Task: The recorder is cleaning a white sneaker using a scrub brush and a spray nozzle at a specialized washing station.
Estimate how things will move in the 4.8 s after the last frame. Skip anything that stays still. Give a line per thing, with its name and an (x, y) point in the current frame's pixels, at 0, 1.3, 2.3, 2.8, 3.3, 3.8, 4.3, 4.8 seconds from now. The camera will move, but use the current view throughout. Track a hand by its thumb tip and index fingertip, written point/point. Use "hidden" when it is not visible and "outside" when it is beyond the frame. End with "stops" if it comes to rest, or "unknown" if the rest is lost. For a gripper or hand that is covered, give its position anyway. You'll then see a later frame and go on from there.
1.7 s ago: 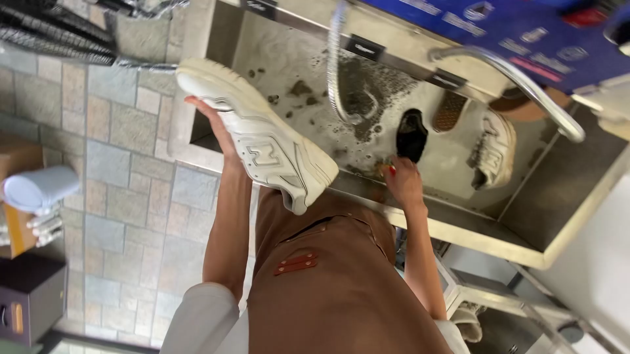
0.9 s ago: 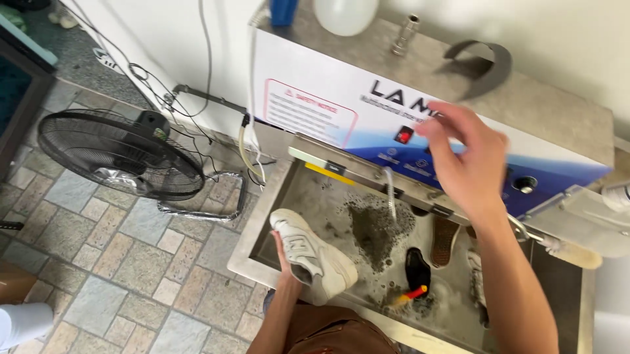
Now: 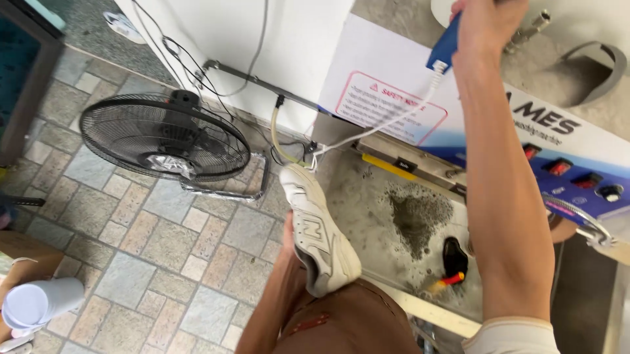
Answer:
white New Balance sneaker: (318, 234) (342, 215) (346, 217) stops
left hand: (289, 209)/(311, 204) (333, 196)/(344, 198) (338, 203)/(343, 200) (337, 202)/(341, 198) (336, 202)/(340, 198) (337, 200)/(338, 196) (335, 201)/(337, 197) (338, 200)/(343, 198)

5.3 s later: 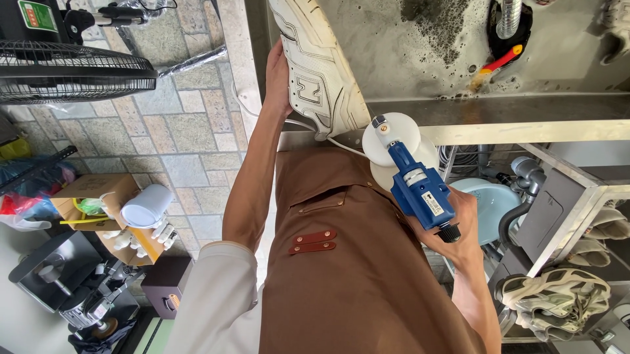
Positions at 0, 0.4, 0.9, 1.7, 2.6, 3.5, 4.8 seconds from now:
white New Balance sneaker: (317, 66) (315, 67) (318, 69) (315, 69) (313, 66) (283, 123) (257, 136)
blue spray gun with white bottle: (411, 175) (407, 173) (409, 174) (409, 174) (408, 174) (466, 178) (465, 167)
left hand: (289, 46)/(295, 34) (289, 46)/(297, 34) (289, 46)/(297, 33) (286, 47)/(293, 32) (284, 42)/(296, 30) (244, 121)/(243, 93) (229, 146)/(217, 107)
right hand: (407, 210)/(422, 203) (407, 211)/(417, 194) (412, 213)/(416, 192) (410, 207)/(419, 195) (411, 212)/(419, 197) (440, 203)/(452, 192) (439, 197)/(447, 189)

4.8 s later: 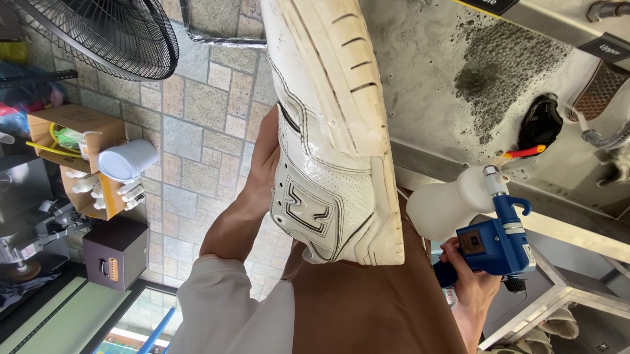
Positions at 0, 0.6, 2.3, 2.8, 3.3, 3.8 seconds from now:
white New Balance sneaker: (333, 133) (335, 131) (299, 18) (222, 62) (257, 121) (265, 125)
blue spray gun with white bottle: (480, 226) (478, 227) (500, 243) outside hidden hidden
left hand: (303, 132)/(305, 90) (306, 126)/(302, 78) outside (233, 67)/(225, 32) (227, 113)/(229, 89) (234, 111)/(240, 91)
right hand: (448, 245)/(457, 241) (448, 245)/(458, 239) (445, 263)/(462, 258) (619, 189)/outside unknown

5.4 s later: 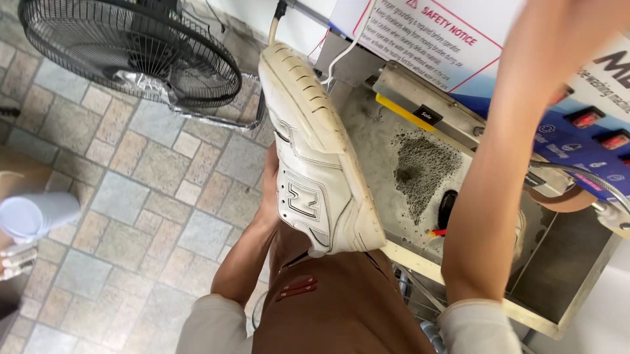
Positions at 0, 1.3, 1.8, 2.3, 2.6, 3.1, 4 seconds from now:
white New Balance sneaker: (317, 162) (369, 172) (369, 173) (362, 179) (365, 180) (372, 180) (374, 179)
left hand: (303, 158)/(295, 132) (360, 183)/(360, 143) (357, 178)/(356, 140) (351, 191)/(348, 150) (356, 195)/(354, 158) (367, 196)/(362, 150) (366, 186)/(363, 147)

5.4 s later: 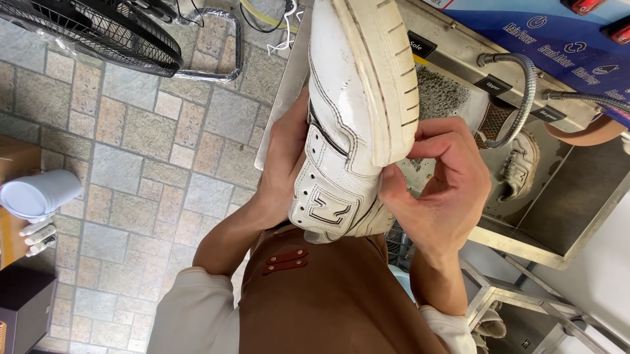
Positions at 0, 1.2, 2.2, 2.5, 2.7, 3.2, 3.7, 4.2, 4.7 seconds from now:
white New Balance sneaker: (354, 123) (353, 130) (383, 141) (404, 146) (415, 133) (429, 122) (415, 118) (415, 121) (407, 121)
left hand: (335, 130)/(333, 81) (342, 119)/(346, 71) (360, 127)/(370, 124) (378, 130)/(392, 131) (394, 116)/(407, 119) (433, 109)/(413, 96) (427, 116)/(399, 105) (428, 112)/(401, 96) (415, 114)/(390, 105)
right hand: (387, 167)/(403, 158) (388, 154)/(399, 150) (416, 183)/(409, 164) (434, 176)/(433, 156) (439, 157)/(439, 139) (453, 139)/(451, 119) (434, 122)/(436, 129) (439, 115)/(438, 116) (454, 127)/(445, 128)

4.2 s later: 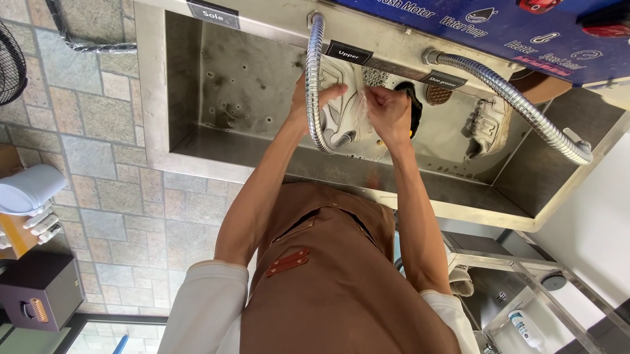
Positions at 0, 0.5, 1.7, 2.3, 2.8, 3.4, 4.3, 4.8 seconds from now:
white New Balance sneaker: (340, 98) (335, 97) (313, 103) (326, 106) (326, 122) (324, 119) (302, 118) (304, 117)
yellow and red scrub brush: (382, 142) (382, 142) (381, 147) (352, 106) (368, 97) (364, 115) (350, 96) (339, 92)
left hand: (348, 89)/(326, 68) (338, 90)/(318, 78) (312, 93)/(305, 89) (324, 90)/(318, 86) (312, 112)/(313, 106) (293, 104)/(308, 101) (277, 113)/(305, 105) (287, 108)/(310, 101)
right hand: (364, 90)/(367, 90) (393, 98)/(383, 101) (382, 156)/(385, 146) (346, 128)/(358, 99) (361, 107)/(374, 84) (358, 116)/(345, 122) (348, 121)/(347, 99) (331, 133)/(340, 104)

